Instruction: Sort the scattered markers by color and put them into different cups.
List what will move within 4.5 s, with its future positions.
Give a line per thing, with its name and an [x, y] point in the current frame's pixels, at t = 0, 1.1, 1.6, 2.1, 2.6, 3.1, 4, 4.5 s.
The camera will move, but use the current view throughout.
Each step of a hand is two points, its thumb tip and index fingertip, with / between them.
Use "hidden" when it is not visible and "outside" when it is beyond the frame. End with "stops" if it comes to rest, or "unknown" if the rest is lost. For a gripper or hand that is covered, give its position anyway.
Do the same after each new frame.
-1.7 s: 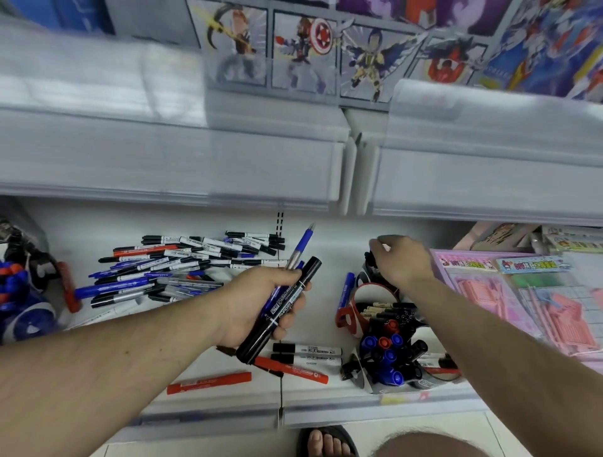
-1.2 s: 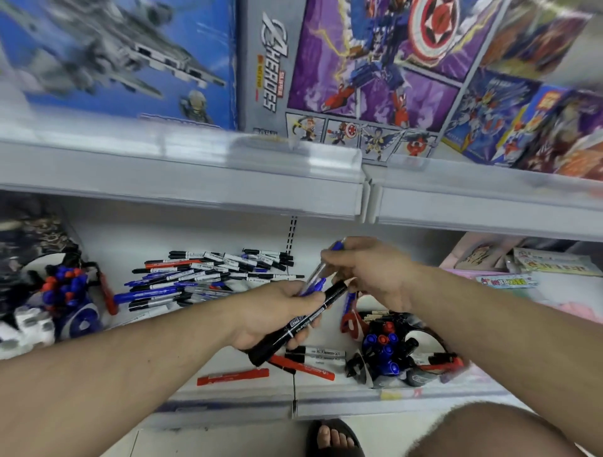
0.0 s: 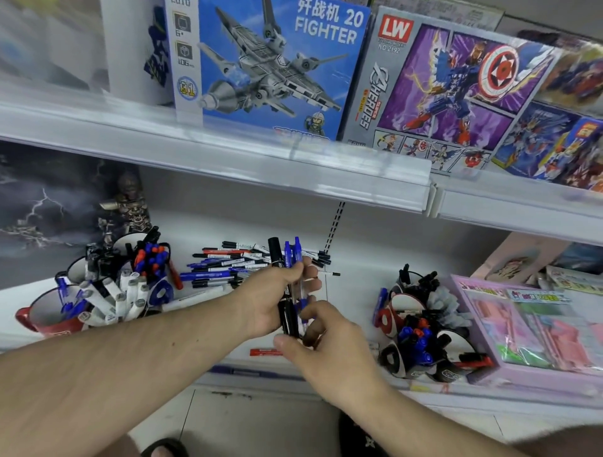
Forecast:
thick black marker: [284, 289] [460, 322] [459, 330] [442, 337] hidden hidden hidden hidden
pair of blue ballpoint pens: [297, 275] [340, 309] [339, 309] [343, 310] [345, 306] [343, 297] [92, 262] [63, 303]
left hand: [303, 266]/[316, 263] [367, 298]/[370, 303] [366, 294]/[369, 300] [367, 298]/[372, 302] [365, 292]/[373, 300] [352, 273]/[362, 280] [84, 248]/[77, 247] [17, 288]/[18, 278]
right hand: [276, 337]/[295, 324] [480, 308]/[469, 300] [475, 312]/[467, 307] [441, 331]/[442, 329] [423, 338]/[419, 332] [340, 310]/[335, 323] [203, 271]/[200, 289] [236, 295]/[227, 309]

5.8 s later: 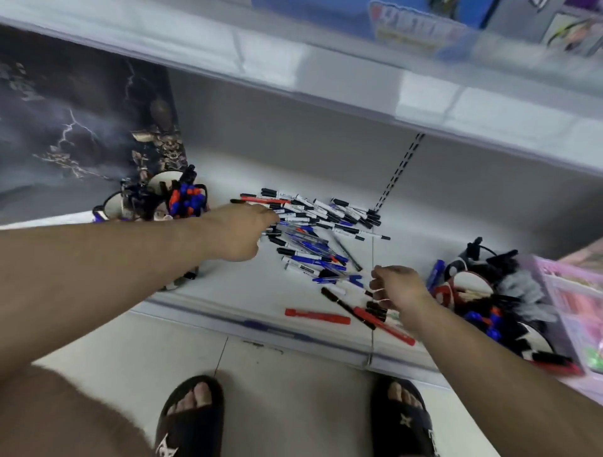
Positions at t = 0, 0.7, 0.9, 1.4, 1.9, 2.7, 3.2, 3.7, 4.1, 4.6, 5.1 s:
slim red marker: [318, 316] [315, 315] [321, 310] [318, 295] hidden hidden hidden hidden hidden hidden hidden
red marker: [384, 326] [372, 315] [370, 309] [371, 282] [341, 269] [283, 267] [258, 272] [256, 275] [258, 280] [268, 288] [307, 302]
white marker with black cap: [386, 311] [375, 310] [374, 312] [377, 298] [342, 264] [287, 275] [266, 279] [268, 283] [271, 286] [281, 291] [316, 309]
thick blue marker: [434, 275] [434, 275] [434, 275] [434, 275] [434, 275] [384, 243] [317, 234] [302, 256] [305, 259] hidden hidden
all-white marker: hidden [301, 278] [301, 278] [301, 278] [301, 278] hidden hidden hidden hidden hidden [352, 301]
thin black marker: [348, 308] [348, 308] [347, 299] [337, 254] hidden hidden hidden hidden hidden hidden hidden
left hand: [247, 238]/[274, 216] [339, 310]/[348, 301] [333, 308]/[333, 292] [342, 258]/[340, 274] [372, 262]/[368, 268] [302, 257]/[298, 255] [278, 256]/[270, 256] [278, 262]/[270, 260] [278, 267]/[270, 267] [286, 273]/[283, 274] [324, 268]/[325, 288]
right hand: [376, 270]/[371, 278] [379, 320]/[387, 301] [375, 314]/[383, 306] [367, 273]/[367, 282] [358, 252]/[351, 262] [388, 255]/[389, 250] [296, 255]/[321, 231] [297, 301]/[310, 252] [315, 293]/[315, 260] [336, 296]/[337, 283] [343, 306]/[339, 296]

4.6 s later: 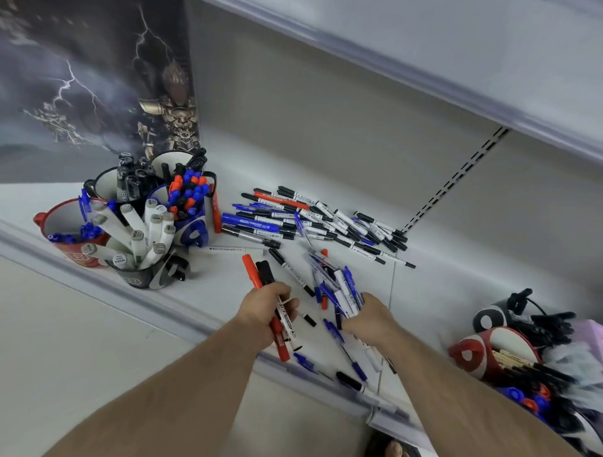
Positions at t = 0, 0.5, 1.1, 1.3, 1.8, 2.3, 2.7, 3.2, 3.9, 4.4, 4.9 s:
red marker: [266, 307] [309, 336] [332, 342] [337, 357] [375, 369] [391, 370] [404, 384] [497, 375] [462, 360] [473, 362] [479, 366]
white marker with black cap: [281, 305] [320, 341] hidden hidden hidden hidden hidden hidden hidden hidden hidden
thick blue marker: hidden hidden hidden [368, 328] [441, 375] [457, 381] [472, 397] [564, 391] [520, 374] [533, 378] [539, 382]
translucent gray pen: hidden [375, 375] [399, 394] [411, 404] [460, 444] [466, 443] [505, 435] outside outside [600, 371] hidden
all-white marker: hidden [366, 351] [359, 410] [366, 397] [437, 455] [446, 451] [454, 447] [558, 429] [513, 399] [527, 405] [535, 413]
left hand: [289, 293]/[286, 293] [336, 299]/[333, 321] [361, 298]/[388, 338] [392, 336]/[405, 334] [446, 366]/[460, 347] [453, 388]/[466, 355] [467, 407]/[462, 382] [551, 397]/[559, 389] [513, 383]/[503, 367] [528, 390]/[516, 371] [531, 399]/[531, 372]
right hand: [344, 329]/[347, 312] [352, 350]/[348, 334] [352, 315]/[341, 321] [378, 315]/[381, 301] [488, 352]/[433, 298] [449, 452]/[437, 374] [488, 434]/[480, 386] outside outside [602, 372]/outside outside

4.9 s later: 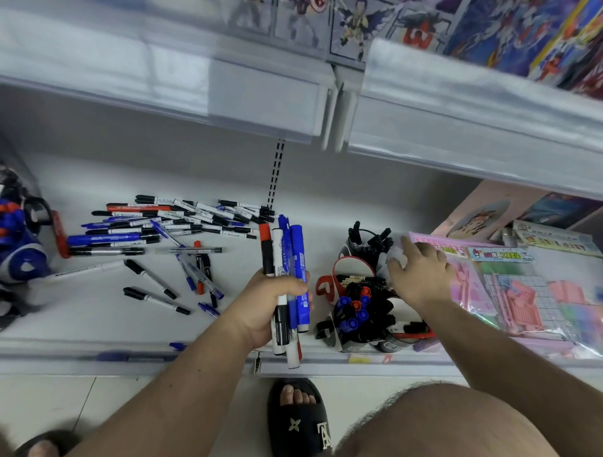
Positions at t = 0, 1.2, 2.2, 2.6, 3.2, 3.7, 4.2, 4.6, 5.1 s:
red marker: [274, 285] [256, 308] [272, 310] [273, 307] [245, 317] [241, 310] [235, 301] [239, 300] [234, 287]
white marker with black cap: hidden [275, 301] [295, 305] [298, 304] [276, 315] [317, 277] [254, 290] [258, 296] [310, 323]
white marker with black cap: hidden hidden hidden hidden hidden hidden [244, 317] [248, 298] [272, 279]
thick blue marker: [300, 277] [367, 242] [364, 305] hidden hidden hidden hidden hidden hidden
all-white marker: [285, 298] [270, 313] [284, 316] [287, 319] [259, 331] [259, 312] [259, 302] [254, 298] [246, 275]
left hand: [307, 293]/[314, 275] [297, 307]/[301, 278] [308, 307]/[310, 287] [316, 311]/[319, 282] [289, 329]/[307, 312] [281, 291]/[270, 288] [262, 258]/[275, 271] [246, 241]/[288, 256] [259, 247]/[275, 250]
right hand: [392, 258]/[400, 242] [386, 219]/[382, 198] [387, 358]/[370, 311] [358, 314]/[340, 285] [286, 252]/[280, 255] [290, 221]/[283, 208] [238, 319]/[229, 261] [261, 298]/[218, 246] [276, 265]/[267, 262]

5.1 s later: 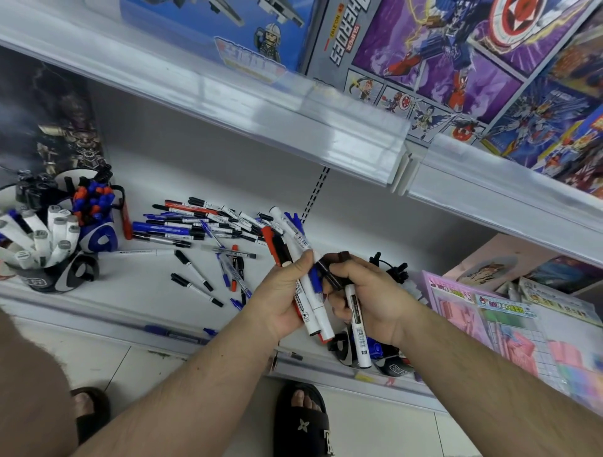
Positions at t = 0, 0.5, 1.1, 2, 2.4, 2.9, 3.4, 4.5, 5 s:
red marker: [291, 281] [292, 293] [332, 312] [304, 303] [311, 300] [323, 294] [320, 306] [48, 187] outside
white marker with black cap: [355, 314] [428, 293] [469, 333] [420, 341] [415, 355] hidden hidden hidden hidden
white marker with black cap: [330, 277] [405, 286] [463, 332] [413, 339] [413, 359] hidden hidden hidden hidden
all-white marker: [301, 273] [307, 292] [348, 320] [318, 310] [327, 309] [342, 308] [338, 323] [147, 218] [48, 193]
blue ballpoint pen: [308, 253] [313, 273] [356, 301] [326, 292] [334, 288] [352, 296] hidden [85, 194] outside
slim blue marker: hidden [298, 252] [342, 278] [315, 272] [323, 265] hidden hidden [72, 181] outside
left hand: [317, 253]/[326, 258] [325, 283]/[320, 277] [366, 309]/[362, 304] [336, 297]/[334, 293] [345, 296]/[342, 292] [360, 302]/[365, 280] [359, 315]/[363, 307] [95, 199]/[88, 195] outside
right hand: [325, 270]/[317, 267] [424, 235]/[421, 252] [467, 305]/[470, 317] [410, 332]/[426, 333] [425, 298]/[438, 299] [327, 271]/[340, 250] [327, 278]/[338, 261] [182, 193]/[185, 174] [81, 172]/[69, 155]

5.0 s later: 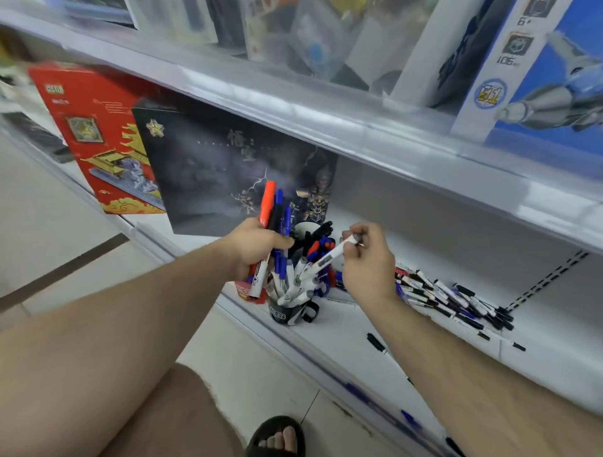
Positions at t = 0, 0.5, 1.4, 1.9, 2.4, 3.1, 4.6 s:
red marker: [261, 236] [257, 241] [285, 256] [213, 244] [219, 243] [253, 257] [337, 273]
all-white marker: [327, 259] [292, 276] hidden hidden hidden hidden hidden
blue ballpoint pen: [285, 243] [285, 236] [321, 267] [286, 243] [253, 271] hidden hidden
slim blue marker: [279, 234] [278, 233] [314, 243] [231, 229] [238, 227] [278, 246] [366, 260]
thin black marker: hidden hidden [326, 231] [235, 212] [245, 210] [293, 228] [380, 274]
left hand: [288, 247]/[284, 246] [287, 249]/[287, 245] [312, 272]/[324, 264] [240, 243]/[246, 232] [247, 243]/[258, 229] [277, 263]/[298, 252] [376, 272]/[376, 273]
right hand: [351, 243]/[349, 231] [299, 263]/[298, 255] [326, 244]/[330, 243] [311, 229]/[309, 219] [245, 239]/[249, 240] [313, 212]/[301, 212] [373, 301]/[384, 287]

